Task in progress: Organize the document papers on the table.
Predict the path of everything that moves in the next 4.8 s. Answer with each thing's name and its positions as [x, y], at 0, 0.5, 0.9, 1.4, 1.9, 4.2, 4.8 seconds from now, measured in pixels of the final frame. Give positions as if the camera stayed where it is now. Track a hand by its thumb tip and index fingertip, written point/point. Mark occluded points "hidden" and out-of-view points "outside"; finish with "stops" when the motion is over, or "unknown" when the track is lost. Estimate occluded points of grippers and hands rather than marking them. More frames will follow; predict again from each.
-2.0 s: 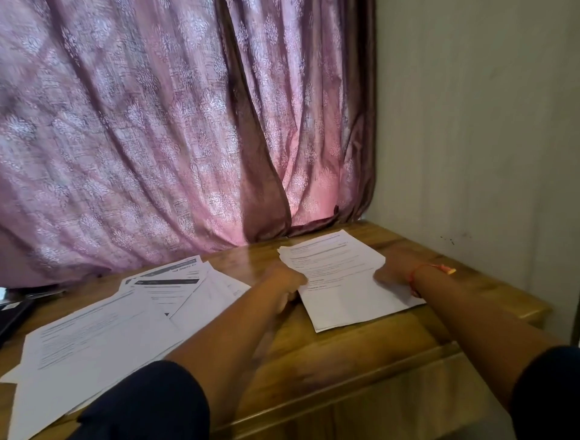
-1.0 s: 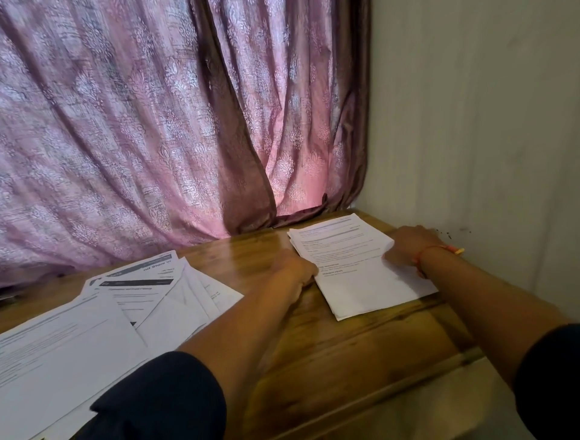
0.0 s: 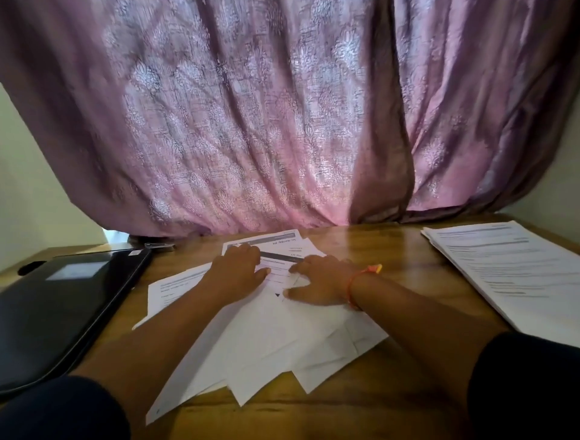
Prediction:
sheet with two black bands: [279, 272] [284, 265] [303, 262] [284, 246] [284, 246] [175, 214] [228, 234]
plain text sheet with corner dot: [217, 331] [241, 324] [255, 316] [281, 310] [282, 309] [285, 307] [283, 312]
left hand: [268, 268]/[257, 265] [258, 284]/[244, 276] [267, 290]/[269, 273] [251, 267]/[241, 266] [241, 267]/[233, 276] [145, 244]/[146, 246] [187, 243]/[190, 242]
right hand: [282, 290]/[288, 266] [300, 282]/[303, 261] [317, 269]/[314, 265] [310, 279]/[310, 264] [304, 280]/[320, 273] [308, 276]/[315, 265] [294, 275]/[313, 280]

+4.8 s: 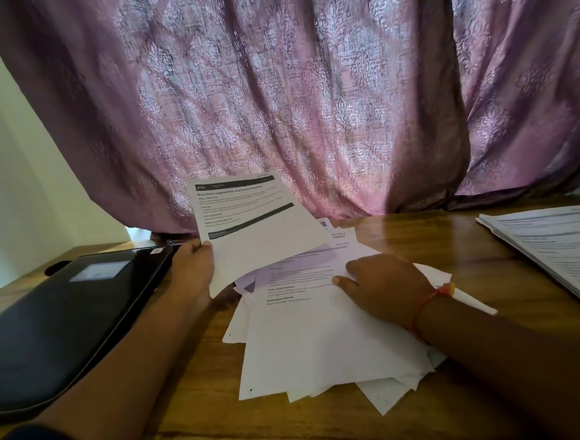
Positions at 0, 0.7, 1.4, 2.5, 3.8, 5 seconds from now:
sheet with two black bands: [254, 229] [238, 224] [266, 236] [279, 252] [285, 226] [303, 215]
plain text sheet with corner dot: [322, 318] [295, 326] [289, 328] [294, 336] stops
sheet with gray header and bold title: hidden hidden hidden [382, 279] [356, 195] [312, 210]
left hand: [209, 240]/[213, 239] [203, 243]/[205, 241] [219, 243]/[226, 241] [231, 252]/[235, 252] [231, 230]/[239, 228] [247, 225]/[255, 222]
right hand: [333, 274]/[352, 279] [319, 294]/[312, 275] [327, 288]/[334, 272] [384, 262]/[392, 251] [391, 207]/[376, 202] [357, 223]/[350, 203]

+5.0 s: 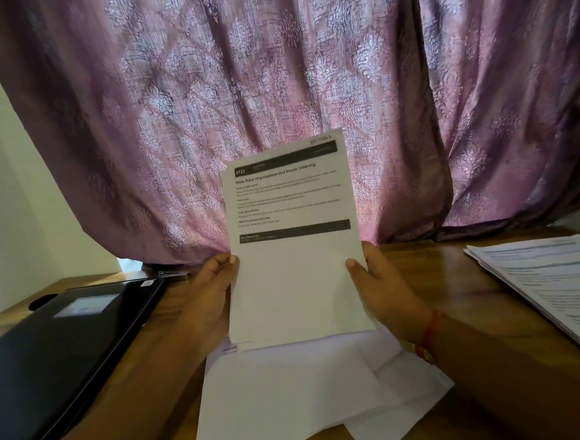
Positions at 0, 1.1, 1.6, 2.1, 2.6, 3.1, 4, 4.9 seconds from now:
sheet with two black bands: [295, 249] [226, 244] [236, 251] [236, 254] [240, 253] [242, 248] [242, 233] [260, 248]
plain text sheet with corner dot: [285, 381] [287, 361] [326, 349] stops
lightly printed white sheet: hidden hidden [342, 280] [349, 285] [350, 277] [344, 227] [339, 212] [340, 224]
left hand: [239, 260]/[247, 256] [204, 266]/[209, 264] [210, 270]/[212, 268] [209, 271]/[212, 269] [209, 269]/[210, 268] [210, 265]/[210, 264] [221, 256]/[225, 251] [223, 260]/[226, 254]
right hand: [347, 258]/[340, 239] [315, 330]/[309, 309] [342, 311]/[347, 291] [355, 311]/[366, 285] [375, 268]/[373, 267] [400, 224]/[394, 214] [411, 185]/[405, 170] [378, 245]/[367, 243]

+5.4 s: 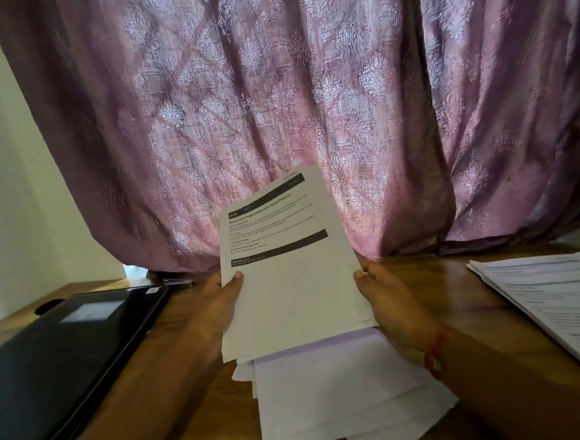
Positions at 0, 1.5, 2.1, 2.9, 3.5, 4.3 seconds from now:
sheet with two black bands: [288, 268] [243, 259] [242, 264] [237, 267] [243, 269] [265, 283]
plain text sheet with corner dot: [331, 372] [319, 352] [307, 358] [299, 372] [301, 382] [310, 383]
left hand: [241, 272]/[245, 267] [222, 275]/[222, 269] [217, 280]/[218, 277] [215, 284]/[219, 280] [218, 284]/[222, 279] [234, 292]/[238, 286]
right hand: [356, 272]/[340, 265] [332, 330]/[330, 321] [325, 343]/[314, 328] [335, 339]/[328, 315] [336, 336]/[328, 311] [360, 323]/[367, 302]

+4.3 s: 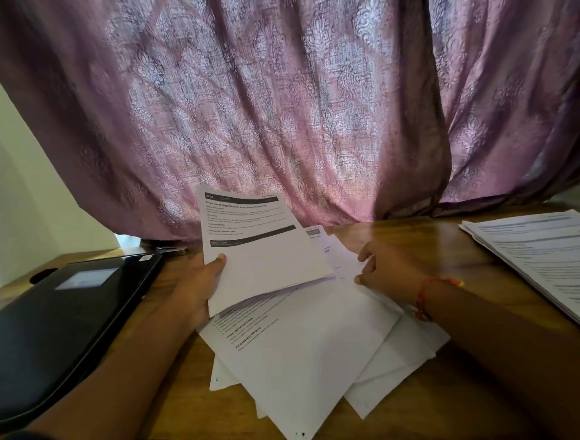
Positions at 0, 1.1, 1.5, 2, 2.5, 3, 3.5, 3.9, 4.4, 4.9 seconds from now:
sheet with two black bands: [257, 247] [257, 244] [250, 226] [249, 217] [266, 222] [294, 233] [241, 222] [234, 223] [235, 225] [244, 234]
plain text sheet with corner dot: [299, 336] [299, 336] [299, 336] [299, 336] [299, 336] [299, 336] [290, 328] [298, 314] [310, 315] [303, 331]
text sheet with gray stripe: [344, 268] [351, 235] [366, 163] [355, 175] [347, 221] [309, 228] hidden hidden hidden hidden
left hand: [226, 256]/[230, 250] [224, 255]/[225, 247] [214, 240]/[216, 232] [215, 235]/[218, 225] [229, 236]/[232, 225] [248, 243]/[255, 232] [213, 241]/[219, 232] [207, 243]/[213, 235] [208, 244]/[210, 237] [216, 251]/[224, 247]
right hand: [351, 282]/[358, 262] [400, 219]/[385, 211] [394, 199]/[406, 150] [392, 192]/[402, 152] [365, 215]/[364, 193] [361, 216]/[345, 208] [315, 295]/[311, 290] [318, 299]/[318, 282] [322, 294]/[340, 280] [314, 294]/[319, 270]

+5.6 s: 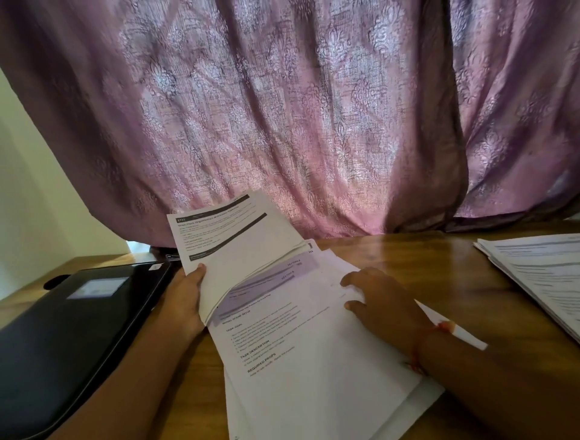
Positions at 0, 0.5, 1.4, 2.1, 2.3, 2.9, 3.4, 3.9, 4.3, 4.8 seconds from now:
sheet with two black bands: [232, 245] [229, 242] [226, 246] [228, 246] [229, 247] [231, 248] [234, 248] [240, 248] [241, 247] [253, 236]
plain text sheet with corner dot: [313, 349] [313, 342] [262, 349] stops
text sheet with thin ruled lines: hidden [335, 251] [324, 333] [328, 343] [328, 343] [328, 343] [328, 343] [321, 327] [349, 286] [353, 261]
left hand: [205, 265]/[210, 259] [206, 262]/[210, 255] [204, 271]/[207, 262] [204, 269]/[206, 261] [205, 270]/[208, 261] [207, 268]/[210, 260] [211, 267]/[215, 256] [213, 264]/[216, 255] [212, 264]/[217, 255] [220, 254]/[222, 242]
right hand: [342, 301]/[339, 281] [365, 279]/[368, 278] [324, 325]/[328, 312] [324, 326]/[313, 317] [340, 304]/[339, 280] [332, 305]/[345, 289] [316, 325]/[330, 303] [327, 315]/[334, 320] [385, 253]/[373, 249] [386, 250]/[397, 215]

